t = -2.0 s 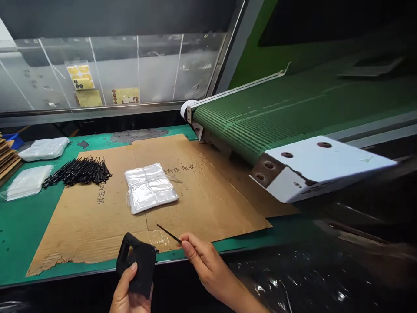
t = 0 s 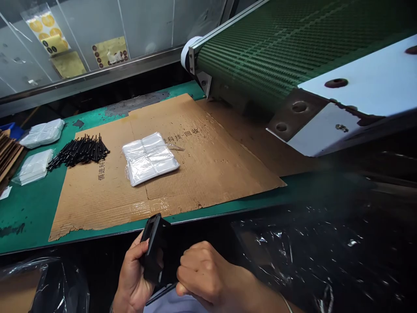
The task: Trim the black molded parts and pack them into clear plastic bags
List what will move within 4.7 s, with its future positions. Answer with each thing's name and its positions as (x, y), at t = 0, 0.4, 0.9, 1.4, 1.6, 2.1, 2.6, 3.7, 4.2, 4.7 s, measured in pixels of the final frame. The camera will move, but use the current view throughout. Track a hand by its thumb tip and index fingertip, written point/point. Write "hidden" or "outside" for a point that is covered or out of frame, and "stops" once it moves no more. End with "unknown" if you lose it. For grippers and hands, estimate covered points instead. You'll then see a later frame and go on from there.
black molded plastic part: (154, 248) (158, 251) (169, 273) (170, 279) (166, 273) (170, 262) (180, 239) (159, 256) (163, 259) (163, 269)
thin black trimming stick: (166, 290) (169, 265) hidden hidden hidden hidden (191, 274) (163, 275) (165, 247) (172, 227)
left hand: (156, 242)/(153, 231) (157, 240)/(153, 226) (155, 255)/(162, 244) (155, 258)/(159, 247) (149, 251)/(155, 242) (153, 239)/(156, 220) (157, 236)/(162, 225) (159, 234)/(157, 222) (154, 238)/(150, 221) (154, 244)/(152, 223)
right hand: (177, 278)/(192, 288) (175, 261)/(180, 274) (182, 239)/(192, 258) (182, 259)/(196, 271) (194, 291)/(206, 293) (192, 281)/(198, 274) (181, 258)/(177, 263) (177, 275)/(185, 283) (182, 250)/(183, 270) (185, 229)/(190, 251)

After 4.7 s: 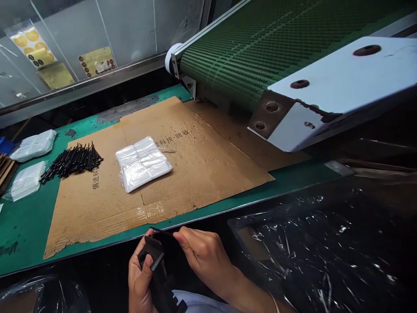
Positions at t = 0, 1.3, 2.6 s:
black molded plastic part: (160, 276) (133, 271) (145, 206)
left hand: (149, 251)/(147, 229) (139, 255)/(150, 244) unknown
right hand: (178, 233)/(185, 254) (173, 229)/(174, 248) (138, 182)/(134, 177)

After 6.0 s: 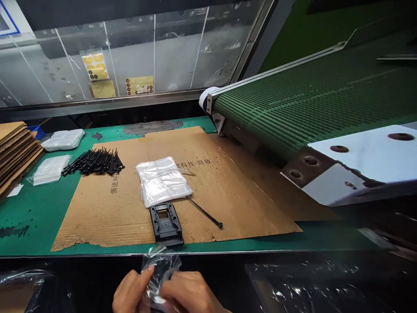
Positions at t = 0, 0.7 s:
black molded plastic part: (166, 223) (160, 277)
clear plastic bag: (161, 274) (147, 229)
left hand: (145, 283)/(151, 267) (130, 223)/(132, 217)
right hand: (163, 295)/(158, 303) (169, 265)/(171, 277)

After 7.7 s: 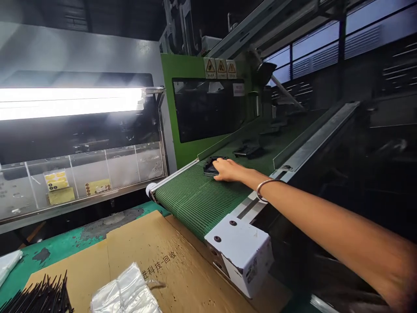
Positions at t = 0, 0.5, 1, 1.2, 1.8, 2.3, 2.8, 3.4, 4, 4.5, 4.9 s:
black molded plastic part: (212, 167) (191, 269) outside outside outside outside hidden hidden hidden hidden hidden

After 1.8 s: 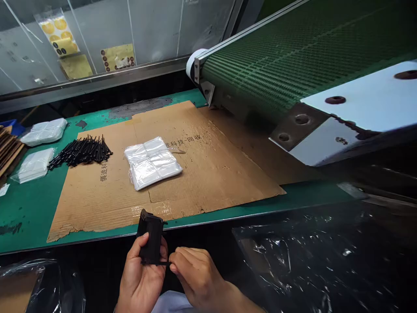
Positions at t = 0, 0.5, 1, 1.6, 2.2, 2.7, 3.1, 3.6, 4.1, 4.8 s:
thin black trimming stick: (166, 263) (174, 241) (173, 259) (165, 306) (176, 252) hidden hidden hidden hidden (165, 279)
black molded plastic part: (151, 237) (156, 248) (165, 259) (163, 258) (167, 270) (171, 294) (168, 290) (174, 283) (162, 249) (164, 266)
left hand: (149, 236)/(152, 231) (155, 249)/(155, 246) (166, 250)/(165, 234) (165, 250)/(161, 233) (169, 258)/(165, 233) (167, 280)/(166, 258) (168, 274)/(167, 253) (173, 267)/(179, 248) (155, 234)/(151, 224) (160, 242)/(158, 226)
right hand: (175, 263)/(172, 275) (184, 239)/(184, 254) (185, 260)/(188, 274) (188, 289)/(197, 305) (192, 249)/(199, 271) (183, 262)/(193, 283) (190, 280)/(206, 304) (189, 302)/(185, 286) (193, 268)/(179, 269) (189, 277)/(193, 291)

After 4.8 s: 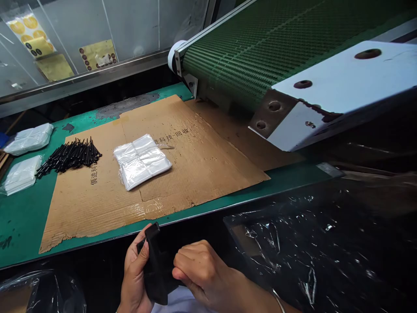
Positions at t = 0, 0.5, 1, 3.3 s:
thin black trimming stick: (163, 274) (162, 250) (176, 224) hidden
black molded plastic part: (156, 263) (160, 265) (140, 274) (163, 197)
left hand: (151, 240)/(150, 224) (150, 241)/(145, 220) (145, 248)/(161, 232) (137, 205)/(136, 190)
right hand: (177, 272)/(185, 284) (175, 250)/(183, 269) (187, 225)/(193, 245) (130, 166)/(136, 168)

